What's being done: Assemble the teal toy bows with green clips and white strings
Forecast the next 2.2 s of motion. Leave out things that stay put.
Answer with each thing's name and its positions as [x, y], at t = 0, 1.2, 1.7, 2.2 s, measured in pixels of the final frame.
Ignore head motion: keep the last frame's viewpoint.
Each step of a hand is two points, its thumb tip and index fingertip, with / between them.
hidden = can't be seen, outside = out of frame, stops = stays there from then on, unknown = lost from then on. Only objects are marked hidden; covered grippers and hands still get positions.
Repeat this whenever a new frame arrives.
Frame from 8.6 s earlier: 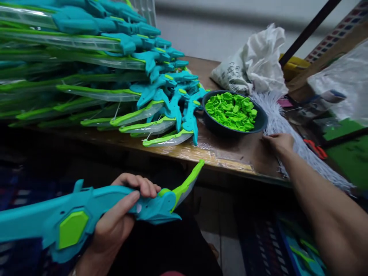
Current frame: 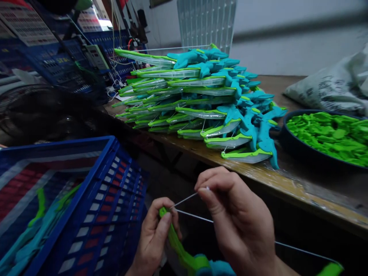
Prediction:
teal and green toy bow: [216, 268] [165, 230] [166, 217] [167, 233]
white string: [198, 217] hidden hidden [176, 216]
left hand: [169, 209]/[171, 208] [168, 209]/[172, 212] [176, 212]/[171, 218] [174, 215]/[177, 221]

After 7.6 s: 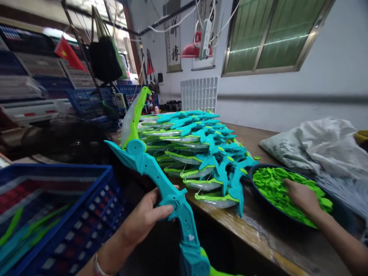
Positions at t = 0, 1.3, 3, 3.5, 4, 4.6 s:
teal and green toy bow: [174, 202] [174, 253] outside [172, 261] [173, 244] [182, 265]
green plastic clip: hidden [176, 264] outside hidden hidden hidden
green plastic clip: hidden hidden hidden hidden [269, 187] [185, 270]
left hand: [176, 206]/[178, 189] [165, 258]/[177, 230] outside/[178, 261] unknown
right hand: [279, 171]/[281, 183] [170, 273]/[174, 267] [199, 246]/[199, 224] [270, 181]/[274, 181] [263, 180]/[265, 181] [190, 270]/[186, 263]

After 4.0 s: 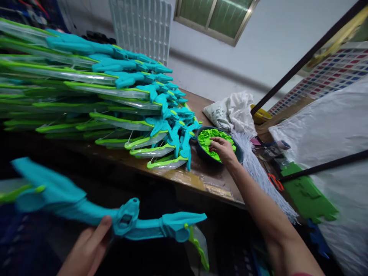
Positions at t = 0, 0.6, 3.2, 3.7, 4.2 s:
teal and green toy bow: [125, 219] [137, 239] [115, 253] [133, 258] outside
green plastic clip: [211, 143] [141, 246] [121, 256] [143, 260] outside
white string: hidden hidden [250, 183] [139, 220] [129, 254]
left hand: [116, 214]/[123, 209] [139, 244]/[143, 222] [112, 238]/[121, 226] [136, 236]/[139, 234] outside
right hand: [208, 138]/[208, 139] [147, 242]/[141, 239] [243, 169]/[244, 172] [150, 265]/[150, 271] [145, 210]/[141, 212]

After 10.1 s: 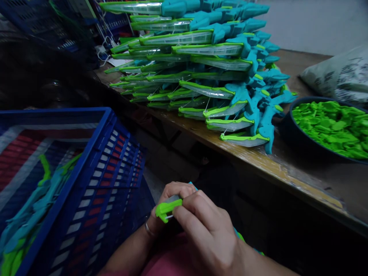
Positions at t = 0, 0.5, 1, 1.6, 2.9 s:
teal and green toy bow: [187, 205] [182, 207] [206, 225] [203, 227] [214, 232]
white string: [170, 217] [266, 238] [217, 185] [271, 208] [274, 207]
right hand: [182, 219]/[170, 220] [191, 210]/[179, 195] [231, 171]/[227, 177] [198, 199]/[189, 197] [199, 192]/[194, 192]

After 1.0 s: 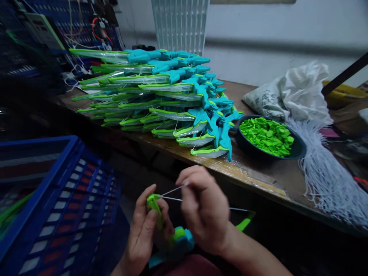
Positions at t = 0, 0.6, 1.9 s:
white string: [175, 199] [220, 209] [226, 207]
left hand: [153, 209]/[153, 189] [157, 205]/[159, 205] [160, 202]/[159, 208]
right hand: [187, 185]/[182, 190] [164, 216]/[157, 217] [167, 210]/[165, 210]

